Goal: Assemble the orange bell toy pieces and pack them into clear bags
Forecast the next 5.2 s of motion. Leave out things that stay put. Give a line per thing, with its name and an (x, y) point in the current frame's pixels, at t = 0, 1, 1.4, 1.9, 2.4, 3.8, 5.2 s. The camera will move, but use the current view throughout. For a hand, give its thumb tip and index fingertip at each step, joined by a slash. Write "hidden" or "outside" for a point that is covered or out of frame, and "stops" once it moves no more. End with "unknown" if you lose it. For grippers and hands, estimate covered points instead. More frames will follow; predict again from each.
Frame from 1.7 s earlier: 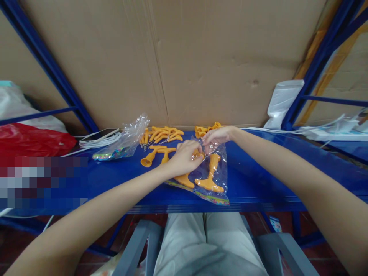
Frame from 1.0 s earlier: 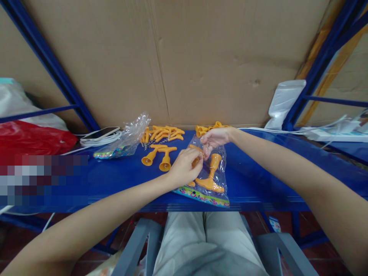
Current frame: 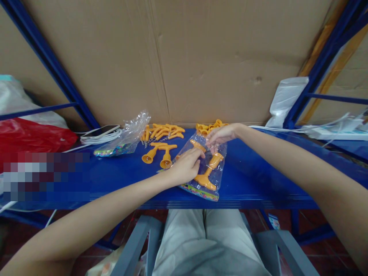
orange bell toy piece: (152, 153) (152, 153) (150, 154) (200, 122) (217, 121) (204, 141) (198, 159)
orange bell toy piece: (195, 149) (186, 154) stops
left hand: (197, 161)/(204, 161) (169, 141)/(167, 139) (157, 151)/(155, 150) (198, 130)/(197, 125) (201, 128)/(203, 133) (201, 131)/(202, 132) (204, 133)/(204, 134)
right hand: (206, 146)/(208, 148) (203, 134)/(207, 138) (202, 132)/(205, 135) (203, 114)/(204, 118) (221, 112)/(222, 111) (206, 133)/(206, 130) (206, 150)/(203, 147)

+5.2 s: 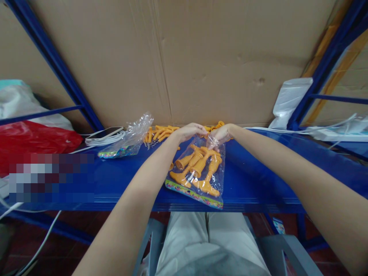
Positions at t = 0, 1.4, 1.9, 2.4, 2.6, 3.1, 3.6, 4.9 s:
clear plastic bag with colorful header: (199, 171) (197, 163) (197, 163) (198, 163) (198, 163) (198, 163) (198, 162) (200, 159)
orange bell toy piece: (172, 163) (172, 163) (166, 157) (199, 122) (207, 122) (217, 118) (209, 124) (205, 145)
left hand: (206, 135)/(206, 135) (189, 132)/(187, 131) (175, 153)/(171, 154) (203, 121)/(199, 125) (211, 124)/(205, 127) (200, 133)/(201, 135) (201, 131)/(200, 134) (201, 125)/(201, 127)
right hand: (209, 152)/(205, 148) (204, 133)/(207, 133) (205, 131)/(209, 134) (207, 116)/(207, 123) (211, 114)/(213, 120) (224, 110)/(225, 112) (213, 116)/(214, 117) (204, 133)/(203, 134)

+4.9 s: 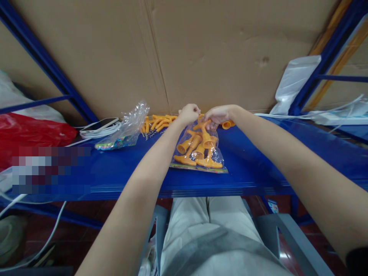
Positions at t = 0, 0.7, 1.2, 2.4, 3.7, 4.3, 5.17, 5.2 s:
left hand: (200, 113)/(200, 115) (208, 160)/(221, 149) (210, 157)/(215, 138) (214, 163)/(217, 140) (215, 161)/(207, 142) stops
right hand: (203, 121)/(202, 122) (202, 125)/(196, 125) (208, 125)/(207, 126) (205, 125)/(208, 125) (204, 125)/(203, 127) (206, 124)/(201, 127) (209, 125)/(205, 128) (209, 125)/(204, 127)

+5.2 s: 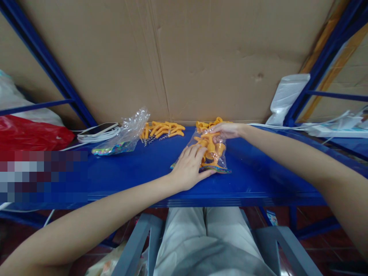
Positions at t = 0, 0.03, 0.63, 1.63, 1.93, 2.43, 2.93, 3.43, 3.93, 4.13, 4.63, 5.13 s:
orange bell toy piece: (210, 143) (210, 143) (212, 145) (213, 148) stops
right hand: (209, 133)/(204, 136) (209, 133)/(204, 135) (210, 136)/(209, 136) (207, 137)/(211, 136) (205, 139)/(210, 142) (203, 139)/(207, 142) (206, 139)/(208, 140) (207, 141)/(211, 140) (206, 141)/(211, 143) (209, 145)/(210, 145) (213, 145)/(210, 144) (209, 148)/(211, 142)

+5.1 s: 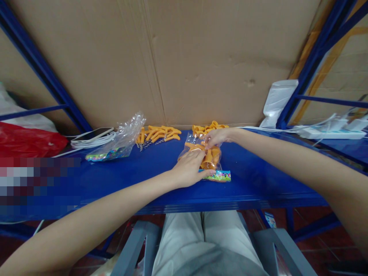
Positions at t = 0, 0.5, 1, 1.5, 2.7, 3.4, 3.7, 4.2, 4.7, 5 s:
clear plastic bag with colorful header: (203, 157) (203, 157) (203, 158) (202, 158) (201, 159) (198, 157) stops
left hand: (215, 171)/(208, 156) (217, 172)/(207, 159) (211, 159)/(207, 157) (211, 159)/(209, 157) (208, 156)/(207, 157) (206, 155)/(203, 157) (202, 152)/(203, 155) (180, 140)/(179, 144) stops
right hand: (205, 151)/(206, 146) (204, 144)/(208, 144) (202, 147)/(204, 147) (202, 147)/(200, 143) (200, 143)/(202, 143) (201, 130)/(204, 132) (207, 134)/(210, 130) (209, 140)/(210, 143) (211, 142)/(212, 141) (211, 142)/(212, 141)

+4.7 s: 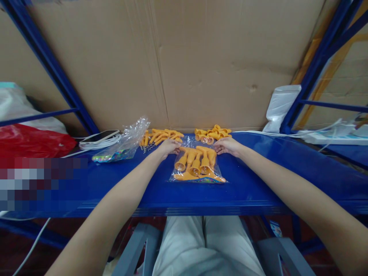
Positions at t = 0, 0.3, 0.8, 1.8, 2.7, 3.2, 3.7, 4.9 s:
left hand: (182, 146)/(181, 145) (183, 144)/(182, 145) (199, 155)/(202, 156) (185, 143)/(185, 143) (183, 144)/(181, 143) (187, 146)/(184, 142) (180, 146)/(184, 146) (182, 151)/(190, 153)
right hand: (213, 145)/(214, 145) (213, 146)/(214, 144) (203, 151)/(200, 153) (216, 141)/(217, 143) (214, 142)/(217, 142) (213, 142)/(214, 142) (216, 144)/(215, 145) (215, 149)/(209, 151)

